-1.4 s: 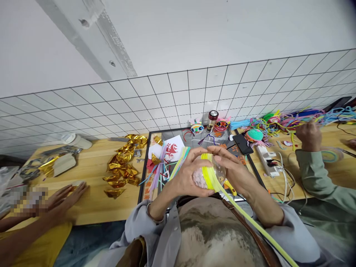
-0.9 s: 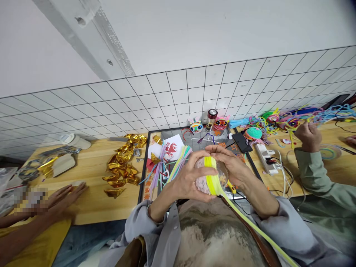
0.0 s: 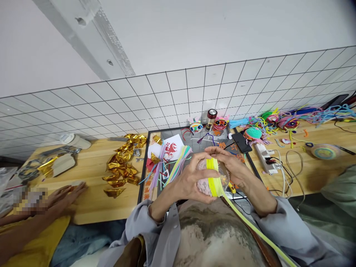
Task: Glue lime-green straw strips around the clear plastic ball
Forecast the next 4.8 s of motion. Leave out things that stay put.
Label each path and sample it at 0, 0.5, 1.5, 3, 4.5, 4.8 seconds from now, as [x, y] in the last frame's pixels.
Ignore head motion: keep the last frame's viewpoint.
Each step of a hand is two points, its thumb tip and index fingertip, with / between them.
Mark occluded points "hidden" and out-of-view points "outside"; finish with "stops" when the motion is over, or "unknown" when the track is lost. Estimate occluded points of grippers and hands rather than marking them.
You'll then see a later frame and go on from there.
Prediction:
long lime-green straw strip: [259, 231] [259, 232] [259, 229] [262, 220] [262, 223] [264, 221]
left hand: [215, 199]/[220, 176] [215, 199]/[220, 177] [215, 194]/[218, 173] [215, 191]/[214, 163] [218, 199]/[216, 161] [218, 203]/[217, 160]

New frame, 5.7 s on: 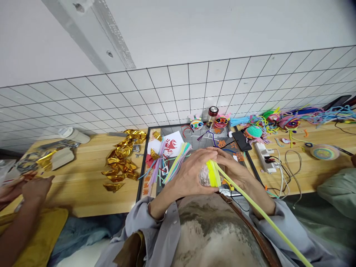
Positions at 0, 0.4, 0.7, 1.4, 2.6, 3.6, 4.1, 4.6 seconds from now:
clear plastic ball with lime-green bands: [210, 174] [207, 167] [205, 168] [204, 170] [203, 169] [199, 165] [201, 166] [200, 170]
long lime-green straw strip: [263, 214] [262, 205] [273, 193] [190, 111] [201, 120] [181, 91] [185, 114] [104, 114]
yellow hot glue gun: [229, 185] [229, 185] [229, 185] [229, 185] [229, 185] [223, 177] [238, 150] [240, 145]
left hand: [219, 188]/[218, 154] [214, 180]/[206, 151] [212, 177]/[205, 152] [210, 177]/[204, 154] [208, 176]/[203, 153] [205, 170]/[197, 150] [204, 172]/[199, 149] [199, 179]/[201, 153]
right hand: [210, 158]/[209, 152] [212, 152]/[208, 154] [212, 156]/[211, 153] [220, 157]/[222, 161] [224, 151]/[219, 153] [222, 178]/[225, 176] [230, 157]/[233, 160] [228, 152]/[241, 159]

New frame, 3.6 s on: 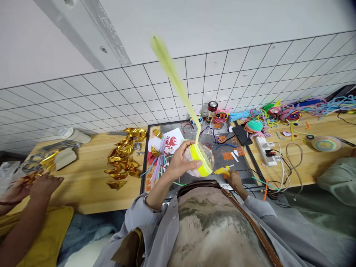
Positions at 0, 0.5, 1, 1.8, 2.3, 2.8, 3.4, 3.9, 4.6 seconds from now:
long lime-green straw strip: [178, 85] [183, 109] [101, 111] [90, 120] [90, 115] [92, 119] [95, 123] [97, 121] [98, 121]
yellow hot glue gun: [224, 171] [238, 143] [237, 138] [236, 140] [239, 144] [238, 141] [238, 141] [239, 141] [242, 145]
left hand: [204, 165]/[196, 145] [204, 167]/[199, 145] [199, 173]/[201, 148] [197, 175]/[201, 149] [199, 175]/[203, 149] [199, 175]/[201, 150] [199, 173]/[202, 148] stops
right hand: [223, 173]/[227, 171] [230, 151]/[233, 154] [228, 146]/[241, 152] [230, 150]/[240, 155] [232, 153]/[242, 159] [232, 150]/[245, 159] [233, 150]/[243, 158] [234, 150]/[245, 158] [238, 154]/[247, 162]

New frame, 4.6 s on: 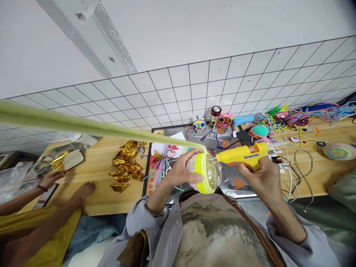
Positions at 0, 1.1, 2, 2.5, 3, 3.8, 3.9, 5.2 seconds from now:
clear plastic ball with lime-green bands: [205, 173] [205, 173] [205, 173] [204, 172] [198, 164] [201, 167] [202, 167] [203, 172]
long lime-green straw strip: [103, 129] [103, 137] [103, 131] [102, 119] [107, 126] [146, 138] [157, 136] [282, 184]
yellow hot glue gun: [245, 154] [245, 152] [246, 155] [236, 154] [234, 161] [231, 173] stops
left hand: [202, 183]/[206, 155] [205, 182]/[207, 155] [203, 183]/[206, 155] [202, 181]/[205, 154] [196, 172]/[195, 148] [205, 174]/[201, 150] [205, 175]/[201, 150] [205, 182]/[205, 154]
right hand: [241, 163]/[251, 171] [241, 161]/[249, 168] [240, 163]/[250, 170] [236, 161]/[235, 164] unknown

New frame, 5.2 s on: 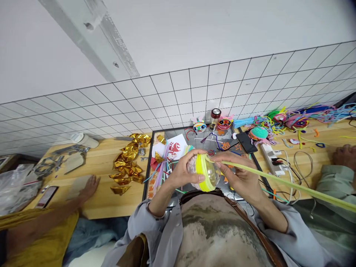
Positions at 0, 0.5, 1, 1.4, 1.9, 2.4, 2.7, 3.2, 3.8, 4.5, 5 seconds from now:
long lime-green straw strip: [281, 181] [280, 191] [281, 191] [281, 192] [281, 192] [282, 193] [283, 194] [283, 200] [283, 205] [245, 221] [239, 222]
right hand: [217, 163]/[210, 163] [216, 165]/[210, 166] [216, 165]/[210, 166] [217, 166]/[211, 167] [217, 166]/[212, 168] [217, 167]/[212, 168] [217, 167]/[210, 168] [219, 168]/[211, 169] [217, 170]/[210, 171] [209, 194]/[207, 172] [207, 193]/[208, 172]

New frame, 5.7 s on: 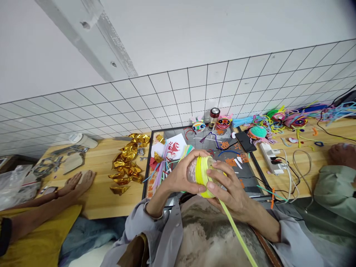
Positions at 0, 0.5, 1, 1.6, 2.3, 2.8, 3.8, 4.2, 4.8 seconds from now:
long lime-green straw strip: [233, 224] [233, 226] [233, 227] [233, 227] [235, 226] [236, 223] [239, 219] [240, 217] hidden
left hand: [208, 197]/[207, 160] [208, 197]/[209, 162] [207, 199]/[207, 157] [207, 198]/[210, 160] [210, 195]/[212, 158] [212, 197]/[209, 153] [214, 201]/[212, 158] [213, 195]/[210, 159] [205, 180]/[204, 157]
right hand: [211, 190]/[203, 188] [210, 190]/[203, 189] [211, 192]/[203, 191] [210, 192]/[203, 190] [210, 191]/[209, 183] [211, 189]/[214, 180] [208, 192]/[220, 171] [206, 187]/[214, 162] [203, 188]/[212, 153]

